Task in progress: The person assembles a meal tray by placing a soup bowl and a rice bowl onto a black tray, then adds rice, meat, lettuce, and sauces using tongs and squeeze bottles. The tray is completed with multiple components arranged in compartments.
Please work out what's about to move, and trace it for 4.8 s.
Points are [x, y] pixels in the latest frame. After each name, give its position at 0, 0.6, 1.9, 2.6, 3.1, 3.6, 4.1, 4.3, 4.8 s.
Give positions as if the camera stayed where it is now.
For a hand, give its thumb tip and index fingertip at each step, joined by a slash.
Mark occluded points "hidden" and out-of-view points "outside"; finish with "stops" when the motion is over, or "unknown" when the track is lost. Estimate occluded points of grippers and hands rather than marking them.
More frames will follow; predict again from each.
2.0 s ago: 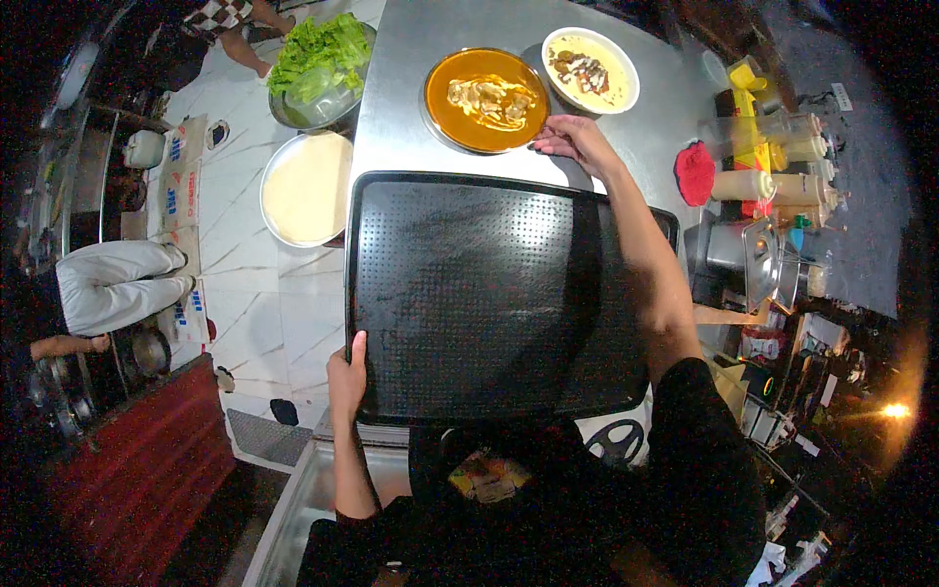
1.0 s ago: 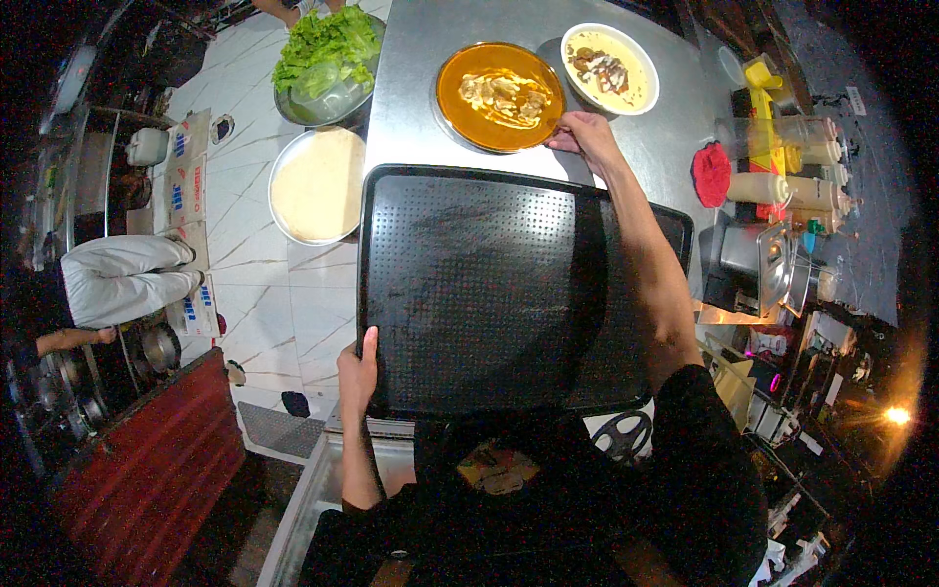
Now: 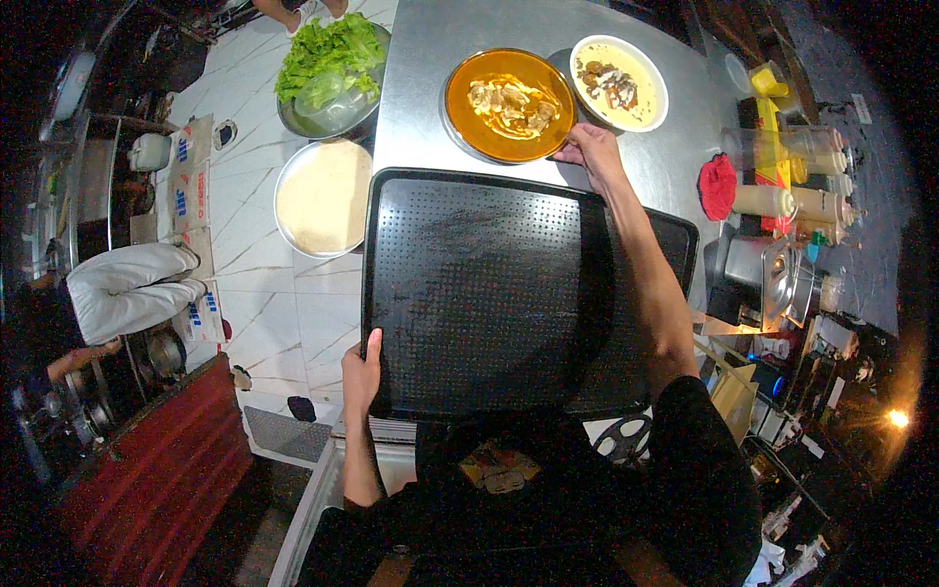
black serving tray: [516, 292] [518, 288] [524, 237] [521, 232] stops
amber bowl of orange soup: [509, 104] [506, 104] [480, 192] stops
left hand: [376, 329]/[379, 353] [379, 326]/[381, 350] [370, 261]/[360, 284] [364, 244]/[348, 257] [352, 248]/[355, 255] [352, 249]/[355, 259] [354, 253]/[357, 267] [355, 248]/[361, 259] [353, 248]/[360, 257]
right hand: [565, 126]/[559, 133] [565, 124]/[560, 135] [540, 212]/[533, 212] [664, 235]/[608, 217] [662, 88]/[641, 90] [644, 76]/[624, 82] [639, 78]/[621, 85] [642, 79]/[625, 86] [663, 78]/[643, 84]

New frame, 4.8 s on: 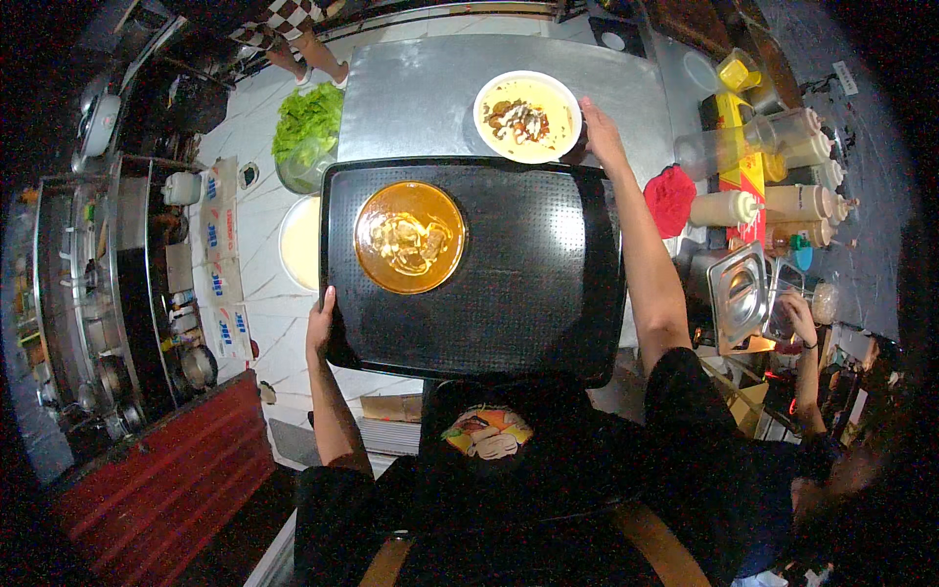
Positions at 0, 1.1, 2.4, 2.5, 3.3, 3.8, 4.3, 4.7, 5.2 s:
black serving tray: [472, 269] [475, 268] [476, 255] stops
white bowl of creamy soup: [527, 117] [525, 118] [528, 119] [528, 119] [525, 116] [539, 157] [551, 204] [552, 202] [560, 185]
left hand: [329, 288]/[341, 294] [330, 289]/[340, 299] [456, 160]/[438, 102] [480, 151]/[469, 89] [484, 155]/[481, 85] [493, 211]/[499, 128] [500, 259]/[507, 174] [468, 238]/[445, 179] [327, 278]/[319, 253]
right hand: [586, 98]/[577, 108] [554, 87]/[563, 90] [569, 169]/[589, 102] [565, 166]/[581, 98] [557, 167]/[575, 98] [571, 222]/[595, 148] [574, 272]/[600, 200] [583, 271]/[617, 209] [626, 256]/[635, 238]

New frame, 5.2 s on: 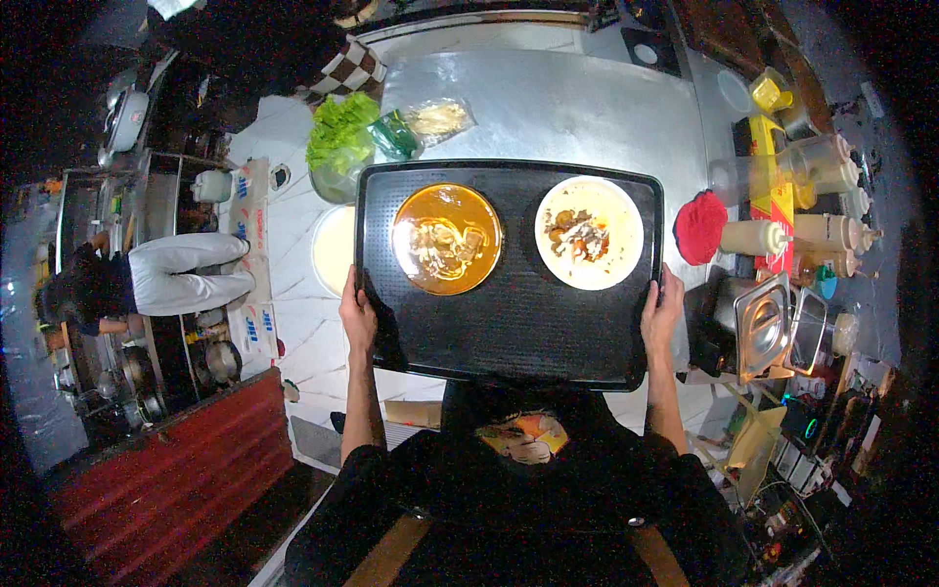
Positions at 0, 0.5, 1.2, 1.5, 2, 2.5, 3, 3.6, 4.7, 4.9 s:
black serving tray: [509, 271] [517, 255] [521, 248] [522, 244] stops
amber bowl of orange soup: [446, 239] [446, 239] [446, 239] [448, 226] [458, 215] [458, 206] stops
green and clear mushroom packets: [420, 126] [420, 126] [420, 126] [420, 126] [420, 126] [399, 117] [410, 378] [412, 526] [367, 570] [343, 585]
glass refrigerator door: hidden hidden hidden hidden hidden hidden outside outside [233, 517] [232, 511]
left hand: [360, 291]/[352, 267] [368, 279]/[360, 250] [425, 266]/[391, 229] [453, 267]/[404, 214] [452, 240]/[397, 196] [388, 124]/[373, 109] [402, 393]/[387, 375] outside [383, 569]/[373, 570] [354, 577]/[350, 584]
right hand: [656, 283]/[665, 264] [666, 261]/[674, 242] [676, 254]/[685, 239] [676, 248]/[685, 233] [679, 249]/[689, 233] [652, 367]/[665, 352] [441, 400]/[426, 347] [426, 523]/[419, 526] [236, 466]/[223, 449] [222, 431]/[218, 431]

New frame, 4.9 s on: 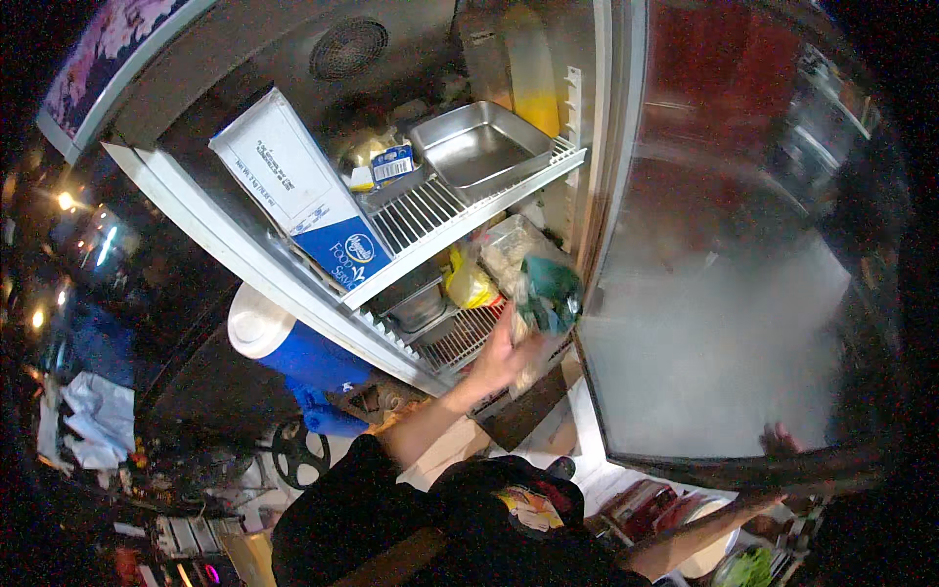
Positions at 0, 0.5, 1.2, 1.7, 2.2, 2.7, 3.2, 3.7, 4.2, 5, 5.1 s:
green and clear mushroom packets: [543, 305] [426, 55] hidden hidden hidden hidden hidden hidden hidden hidden hidden
glass refrigerator door: [734, 264] [751, 228] [758, 375] [512, 457] [529, 165] stops
left hand: [540, 341]/[525, 296] [427, 75]/[407, 69] [545, 426]/[543, 424] [524, 438]/[523, 434] [494, 513]/[493, 505] [612, 518]/[607, 516] [687, 557]/[672, 544] [691, 548]/[672, 537] stops
right hand: [788, 484]/[792, 435] [794, 459]/[798, 415] [735, 473]/[747, 459] [478, 495]/[533, 481] outside outside outside stops

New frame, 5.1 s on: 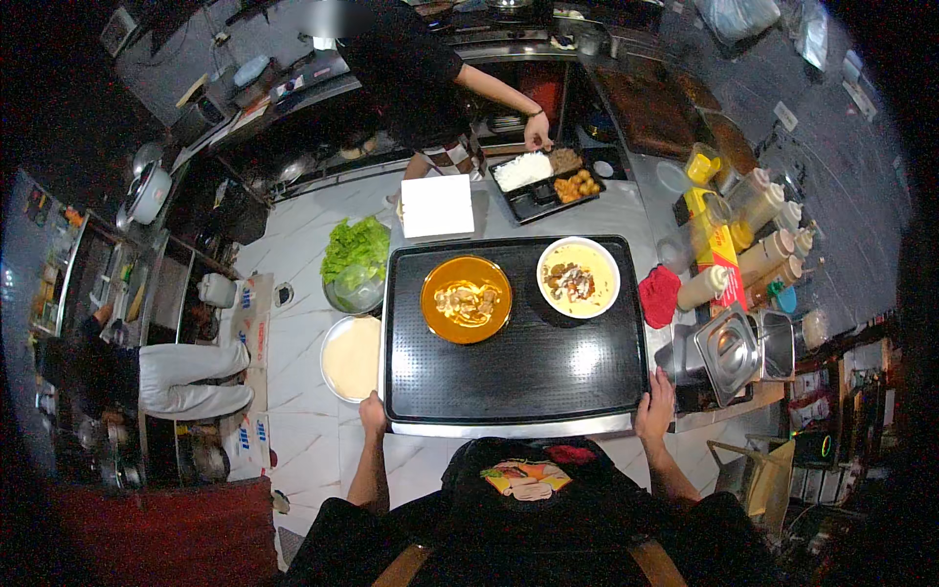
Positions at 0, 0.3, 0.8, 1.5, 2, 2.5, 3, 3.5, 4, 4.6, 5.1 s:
large squeeze bottle of white sauce: [760, 208] [760, 208] [760, 208] [760, 208] [760, 208] [843, 178] [666, 180] [598, 197] [594, 190] [597, 187] [599, 195]
left hand: [374, 389]/[381, 402] [372, 390]/[379, 402] [361, 385]/[371, 391] [761, 206]/[760, 185] [759, 212]/[764, 177] [831, 171]/[831, 111] [440, 222]/[407, 190] [442, 489]/[444, 494] [491, 472]/[496, 474] [487, 475]/[492, 476] [480, 481]/[486, 483]
right hand: [647, 394]/[654, 372] [645, 396]/[653, 372] [651, 416]/[651, 407] [833, 284]/[831, 279] [827, 394]/[826, 390] [838, 237]/[862, 219] [662, 202]/[658, 145] [606, 217]/[576, 183] [597, 202]/[575, 186] [599, 193]/[568, 184] [604, 213]/[579, 182]

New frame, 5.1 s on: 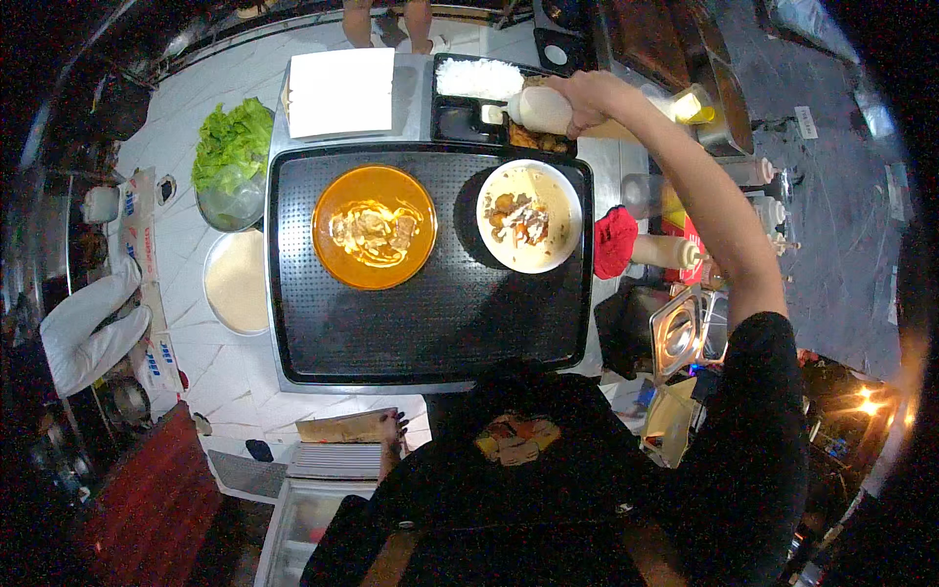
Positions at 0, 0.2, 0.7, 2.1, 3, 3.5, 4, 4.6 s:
large squeeze bottle of white sauce: [575, 112] [628, 148] [862, 282] [767, 214] stops
left hand: [389, 405]/[395, 405] [340, 419]/[342, 417] [355, 385]/[352, 388] [418, 439]/[418, 435] [581, 403]/[573, 400] [623, 373]/[615, 372] [735, 167]/[730, 121] [761, 186]/[762, 144]
right hand: [578, 138]/[553, 87] [609, 159]/[606, 95] [896, 272]/[896, 230] [857, 265]/[861, 254] [762, 351]/[765, 344] [752, 362]/[753, 357] [725, 387]/[725, 382] [730, 391]/[730, 385]

